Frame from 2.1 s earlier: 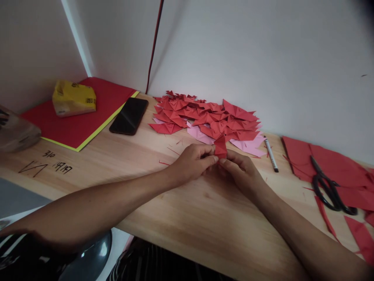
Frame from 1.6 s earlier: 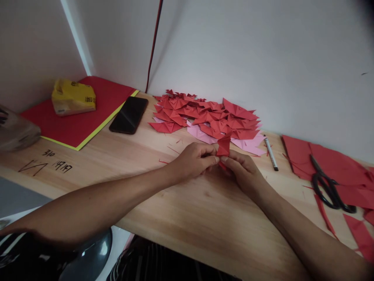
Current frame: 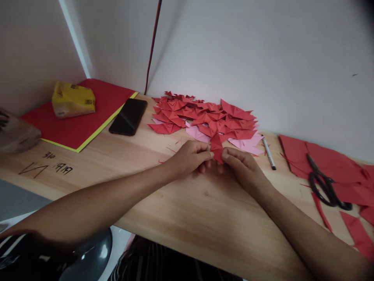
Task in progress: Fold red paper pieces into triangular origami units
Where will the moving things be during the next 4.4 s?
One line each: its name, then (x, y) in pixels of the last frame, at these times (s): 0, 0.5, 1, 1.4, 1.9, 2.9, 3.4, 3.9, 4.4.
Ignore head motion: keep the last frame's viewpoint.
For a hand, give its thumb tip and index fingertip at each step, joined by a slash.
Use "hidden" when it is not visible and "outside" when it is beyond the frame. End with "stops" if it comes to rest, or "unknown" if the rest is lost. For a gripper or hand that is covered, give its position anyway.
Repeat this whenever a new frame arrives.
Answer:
left hand: (215, 156)/(211, 163) (214, 154)/(214, 162) (213, 159)/(215, 169) (217, 162)/(214, 169) (213, 159)/(212, 166) (213, 162)/(209, 168) (212, 161)/(209, 166) (214, 160)/(212, 165) (215, 164)/(211, 169)
right hand: (221, 157)/(221, 166) (222, 157)/(222, 156) (221, 154)/(224, 158) (220, 155)/(224, 158) (219, 154)/(221, 153) (216, 159)/(217, 164) (215, 161)/(217, 166) (220, 161)/(217, 166) (216, 162)/(218, 167)

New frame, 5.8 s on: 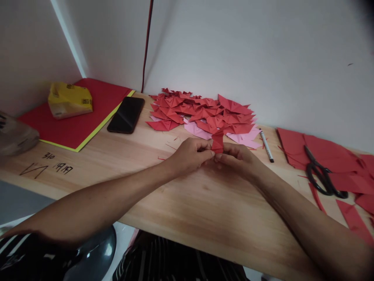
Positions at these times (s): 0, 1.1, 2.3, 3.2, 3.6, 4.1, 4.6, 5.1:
right hand: (214, 157)/(214, 161) (215, 152)/(218, 149) (217, 153)/(222, 151) (215, 157)/(217, 155) (216, 155)/(219, 154) (214, 150)/(213, 156) (218, 152)/(215, 157) (219, 153)/(218, 161)

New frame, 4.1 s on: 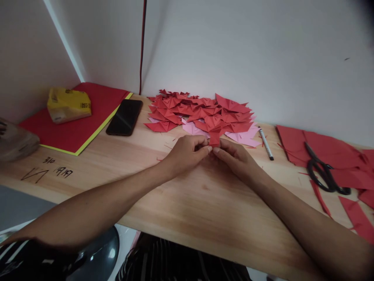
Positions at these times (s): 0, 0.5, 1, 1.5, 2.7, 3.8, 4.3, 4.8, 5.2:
small red origami paper piece: (214, 140) (216, 142) (216, 142) (215, 142) (216, 146) (218, 141) (217, 141) (210, 141) (208, 143)
left hand: (210, 149)/(202, 155) (213, 150)/(207, 156) (216, 152)/(213, 159) (215, 151)/(208, 158) (207, 147)/(206, 149) (199, 139)/(196, 142) (211, 142)/(206, 133) (200, 141)/(202, 139) (198, 145)/(206, 143)
right hand: (213, 150)/(212, 156) (216, 151)/(213, 156) (217, 152)/(217, 161) (216, 153)/(218, 162) (216, 149)/(217, 156) (219, 144)/(223, 155) (217, 145)/(220, 152) (219, 141)/(221, 147) (221, 139)/(224, 149)

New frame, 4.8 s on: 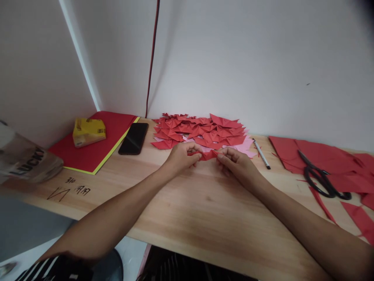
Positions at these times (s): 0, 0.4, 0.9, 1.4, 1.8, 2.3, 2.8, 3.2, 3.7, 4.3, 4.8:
small red origami paper piece: (209, 155) (208, 157) (210, 162) (213, 174) (213, 173) (214, 173) (211, 173) stops
white pen with black end: (262, 155) (262, 155) (262, 155) (264, 156) (263, 156) (260, 164) (250, 185) (256, 190) (252, 190) stops
left hand: (201, 156)/(202, 153) (200, 159)/(206, 157) (199, 164)/(209, 161) (201, 171)/(207, 172) (202, 170)/(208, 172) (205, 170)/(209, 174) stops
right hand: (217, 155)/(220, 160) (219, 153)/(223, 162) (217, 159)/(223, 167) (251, 150)/(257, 150) (258, 146)/(257, 142) (241, 152)/(239, 154) (225, 169)/(223, 171) (221, 174)/(225, 179) (219, 175)/(221, 180) stops

